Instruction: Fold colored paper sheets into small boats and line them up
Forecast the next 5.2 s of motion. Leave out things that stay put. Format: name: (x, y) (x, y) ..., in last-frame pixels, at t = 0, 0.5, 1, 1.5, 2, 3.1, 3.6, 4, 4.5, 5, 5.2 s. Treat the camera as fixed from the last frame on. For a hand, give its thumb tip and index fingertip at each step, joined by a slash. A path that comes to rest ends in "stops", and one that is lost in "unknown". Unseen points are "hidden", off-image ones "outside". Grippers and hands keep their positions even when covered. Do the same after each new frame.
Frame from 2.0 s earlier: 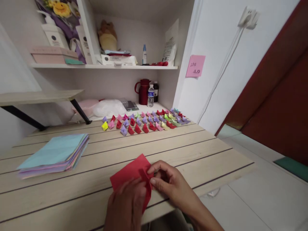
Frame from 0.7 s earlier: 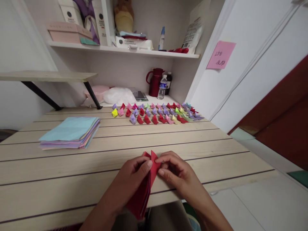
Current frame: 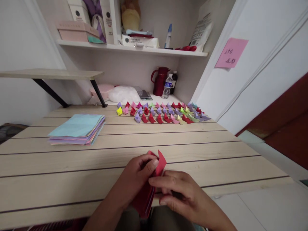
red paper sheet: (151, 182) (150, 183) (150, 186) (152, 186) (155, 189) (154, 183) (148, 181) (148, 174) (148, 179) (151, 169) (148, 175)
left hand: (159, 159)/(161, 169) (159, 160)/(161, 165) (157, 160)/(163, 164) (158, 161)/(162, 162) (158, 162)/(163, 165) outside/(165, 198) (148, 211)/(162, 195) (144, 202)/(154, 184) (131, 201)/(138, 187) (120, 221)/(132, 214) (120, 225)/(136, 214)
right hand: (161, 203)/(150, 185) (163, 192)/(157, 187) (162, 195)/(154, 186) (165, 196)/(158, 190) (168, 197)/(163, 196) (174, 201)/(168, 195) (169, 213)/(160, 195) (165, 191)/(160, 187) (168, 179)/(164, 189) (164, 185)/(160, 185) (160, 189)/(156, 188)

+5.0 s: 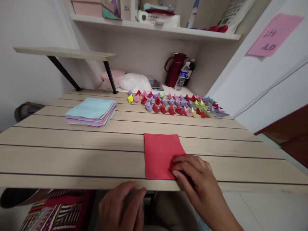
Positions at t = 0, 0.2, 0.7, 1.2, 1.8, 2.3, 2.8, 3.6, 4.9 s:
red paper sheet: (163, 156) (160, 161) (156, 161) (157, 160) (156, 159) (156, 160) (157, 160) stops
lavender paper with red backing sheet: hidden hidden hidden hidden hidden hidden (140, 170) (134, 179) (137, 180)
left hand: (131, 197)/(143, 193) (131, 200)/(147, 193) (127, 202)/(141, 193) (131, 197)/(141, 189) (138, 195)/(144, 180) (136, 194)/(144, 180) (139, 191)/(145, 176) (131, 192)/(138, 184) (144, 192)/(147, 178)
right hand: (175, 171)/(171, 172) (171, 175)/(167, 174) (152, 188)/(150, 174) (161, 178)/(157, 180) (161, 178)/(155, 180) (163, 176)/(157, 180) (156, 186)/(155, 178) (166, 175)/(156, 177) (157, 186)/(154, 177)

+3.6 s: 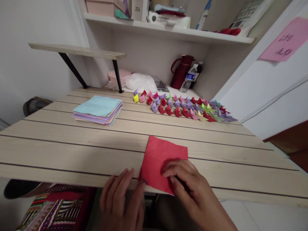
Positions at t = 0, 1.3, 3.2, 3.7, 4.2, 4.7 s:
red paper sheet: (163, 164) (163, 164) (175, 183) (174, 171) (174, 171) (171, 170)
lavender paper with red backing sheet: (142, 180) (145, 181) (94, 144) stops
left hand: (137, 193)/(144, 185) (150, 194)/(153, 180) (167, 208)/(171, 175) (154, 161)/(149, 136) (168, 191)/(173, 175) (173, 197)/(172, 174)
right hand: (174, 178)/(164, 179) (165, 189)/(161, 180) (199, 208)/(192, 189) (195, 166)/(193, 149) (194, 171)/(190, 155) (194, 181)/(187, 178)

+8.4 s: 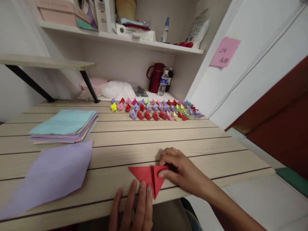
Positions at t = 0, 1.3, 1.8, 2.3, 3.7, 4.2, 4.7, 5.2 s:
red paper sheet: (150, 178) (151, 176) (155, 189) hidden (140, 127) (142, 127) (145, 133) (145, 147)
right hand: (157, 173)/(162, 171) (166, 225)/(160, 180) (174, 195)/(170, 186) (173, 132)/(168, 140) (144, 130)/(142, 120) (143, 129)/(141, 120) (140, 132)/(143, 126) (149, 145)/(147, 141)

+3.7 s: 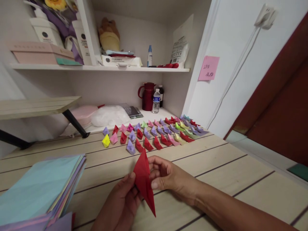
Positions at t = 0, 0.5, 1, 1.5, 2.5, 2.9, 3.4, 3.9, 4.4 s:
red paper sheet: (144, 179) (146, 179) (153, 188) (155, 211) outside outside outside outside outside
left hand: (141, 174)/(144, 169) (142, 173)/(146, 169) (148, 178)/(147, 184) (137, 184)/(138, 183) outside outside outside outside outside
right hand: (152, 191)/(145, 167) (149, 189)/(143, 167) (145, 190)/(147, 174) (160, 205)/(156, 198) outside/(162, 230) outside outside outside outside

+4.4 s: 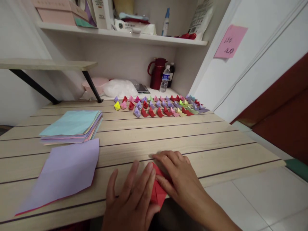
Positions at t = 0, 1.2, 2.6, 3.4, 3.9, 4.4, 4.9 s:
red paper sheet: (157, 186) (156, 184) (155, 198) (162, 179) (152, 185) (157, 195) (155, 179)
left hand: (145, 194)/(152, 175) (151, 201)/(152, 176) (144, 203)/(150, 187) unknown
right hand: (157, 174)/(151, 159) (162, 171)/(157, 162) (164, 192)/(154, 181) (154, 171)/(157, 172) (147, 170)/(138, 153) (163, 201)/(151, 178) (166, 183)/(165, 185)

